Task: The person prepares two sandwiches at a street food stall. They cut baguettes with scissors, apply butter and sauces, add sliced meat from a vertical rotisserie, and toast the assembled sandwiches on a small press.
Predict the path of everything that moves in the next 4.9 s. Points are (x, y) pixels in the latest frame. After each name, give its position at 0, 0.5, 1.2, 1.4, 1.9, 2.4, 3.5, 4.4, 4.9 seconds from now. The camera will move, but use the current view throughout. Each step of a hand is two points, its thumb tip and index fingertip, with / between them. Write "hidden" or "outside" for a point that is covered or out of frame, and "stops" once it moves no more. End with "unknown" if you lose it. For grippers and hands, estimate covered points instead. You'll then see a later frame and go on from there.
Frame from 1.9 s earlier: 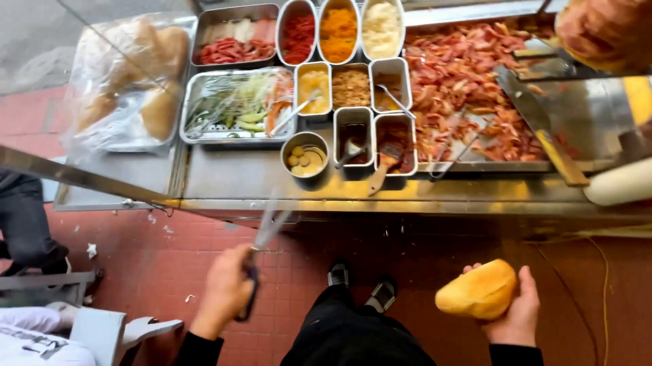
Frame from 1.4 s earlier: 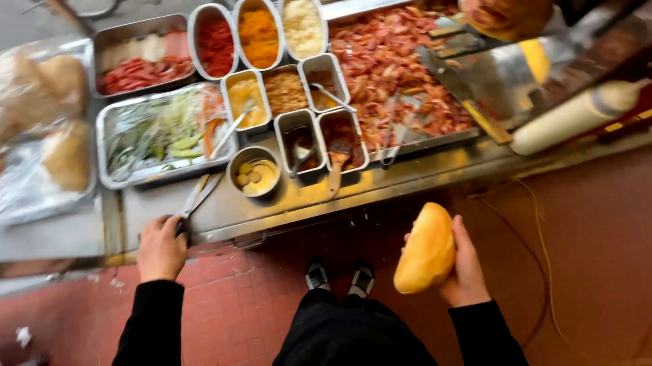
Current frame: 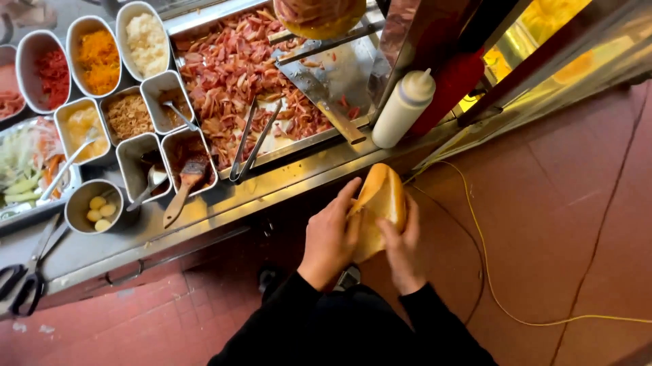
small baguette: (379, 208) (373, 201) (414, 183) (417, 187) (462, 196) (471, 188) (414, 196) (438, 198) (488, 209)
white squeeze bottle: (402, 110) (402, 110) (402, 110) (402, 110) (402, 110) (440, 174) (404, 139) (371, 147) (428, 119)
left hand: (360, 214)/(358, 176) (367, 188)/(360, 155) (387, 152)/(388, 142) (387, 157)/(390, 149) (375, 136)/(406, 143) (419, 137)/(440, 148) (438, 145)/(389, 122) (369, 123)/(334, 130) (390, 118)/(407, 112)
right hand: (381, 215)/(403, 188) (371, 194)/(384, 163) (445, 166)/(429, 146) (452, 169)/(429, 148) (478, 183)/(470, 162) (478, 192)/(474, 171) (414, 170)/(401, 141) (448, 187)/(440, 160) (507, 197)/(503, 174)

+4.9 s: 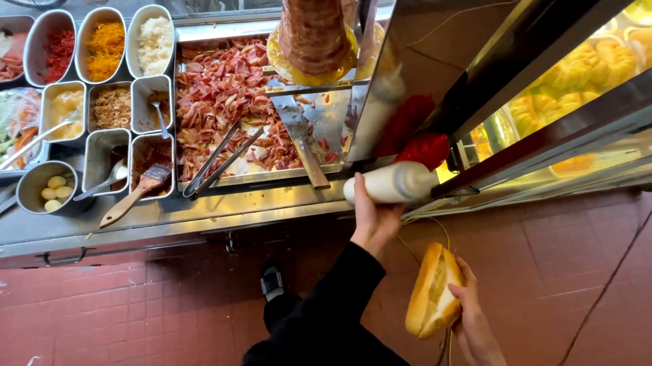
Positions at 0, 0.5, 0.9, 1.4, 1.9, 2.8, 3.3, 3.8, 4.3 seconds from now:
small baguette: (434, 292) (382, 264) (253, 190) (186, 142) (190, 131) (184, 123) (206, 126) (230, 137) (279, 144)
white squeeze bottle: (392, 184) (375, 170) stops
metal sauce spoon: (105, 180) (105, 180) (105, 180) (96, 168) (118, 167) (161, 122) (164, 138) (120, 181) (121, 179)
metal tongs: (220, 159) (220, 159) (220, 159) (220, 159) (220, 159) (220, 159) (220, 159) (220, 159) (243, 147)
left hand: (357, 173)/(379, 170) (309, 202)/(319, 206) (88, 209)/(78, 209) (84, 185)/(94, 177) (99, 190)/(107, 185) (155, 145)/(150, 127) (149, 173)/(143, 151) (102, 189)/(103, 183) (239, 178)/(229, 144)
right hand: (453, 286)/(458, 259) (397, 256)/(400, 227) (260, 176)/(263, 149) (183, 122)/(199, 104) (184, 112)/(200, 92) (170, 112)/(201, 89) (208, 113)/(224, 91) (240, 122)/(250, 99) (286, 127)/(307, 111)

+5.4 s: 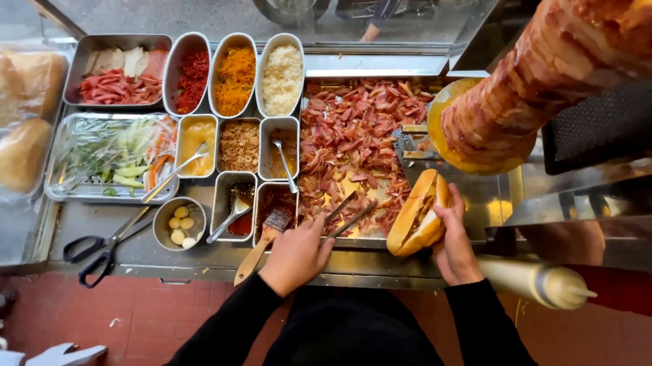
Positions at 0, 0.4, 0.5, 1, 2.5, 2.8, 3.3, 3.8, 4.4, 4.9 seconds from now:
small baguette: (418, 213) (409, 214) (409, 209) (391, 198) (401, 216) (393, 205) (380, 196) (398, 206) (391, 212) (387, 202)
metal tongs: (344, 216) (341, 206) (347, 208) (342, 221) (327, 194) (323, 202) (335, 230) (317, 180) (316, 211) (321, 220)
left hand: (334, 245)/(325, 219) (317, 228)/(324, 199) (323, 229)/(336, 205) (322, 246)/(332, 221) (293, 214)/(303, 188) (306, 225)/(316, 204) (308, 251)/(320, 219) (296, 196)/(303, 181) (299, 231)/(297, 202) (304, 245)/(311, 219)
right hand: (437, 203)/(452, 182) (426, 203)/(444, 184) (425, 197)/(447, 181) (402, 184)/(424, 169) (414, 206)/(433, 187) (407, 192)/(427, 176) (396, 198)/(412, 171) (416, 198)/(435, 180) (408, 204)/(426, 183) (397, 195)/(419, 177)

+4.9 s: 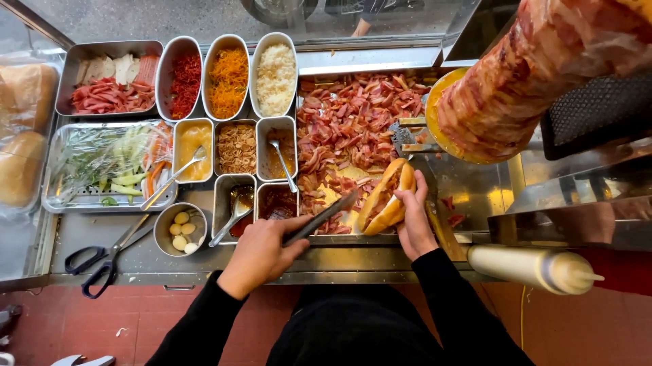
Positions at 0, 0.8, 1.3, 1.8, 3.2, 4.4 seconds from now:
small baguette: (387, 196) (399, 197) (392, 195) (394, 186) (396, 208) outside
metal tongs: (322, 218) (355, 234) (357, 242) (342, 231) (352, 246) outside
left hand: (307, 244)/(312, 218) (335, 267)/(343, 227) (342, 280)/(340, 234) (320, 263)/(325, 228) (325, 282)/(338, 244) outside
right hand: (398, 189)/(418, 170) (415, 196)/(429, 170) (406, 182)/(425, 168) (401, 174)/(431, 162) (413, 199)/(420, 178) outside

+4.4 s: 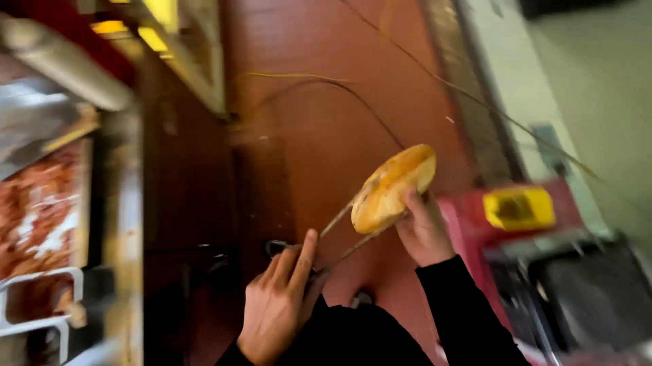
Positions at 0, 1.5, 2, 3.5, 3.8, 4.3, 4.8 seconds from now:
small baguette: (393, 188) (645, 358) (599, 331) hidden hidden hidden hidden
metal tongs: (341, 239) (567, 346) (536, 319) (514, 311) (527, 303) (500, 302) (409, 265)
sandwich press lid with black handle: (586, 310) (586, 310) (586, 310) (559, 298) (561, 296) (557, 295) (563, 300)
left hand: (326, 270)/(311, 231) (555, 356)/(547, 339) (521, 325)/(525, 318) (513, 321)/(519, 313) (521, 305)/(520, 294) (485, 302)/(478, 298) (402, 290)/(398, 277)
right hand: (410, 189)/(400, 168) (649, 352)/(630, 339) outside/(604, 322) (556, 326)/(552, 340) (561, 324)/(556, 338) (556, 325)/(553, 342) (507, 324)/(540, 308)

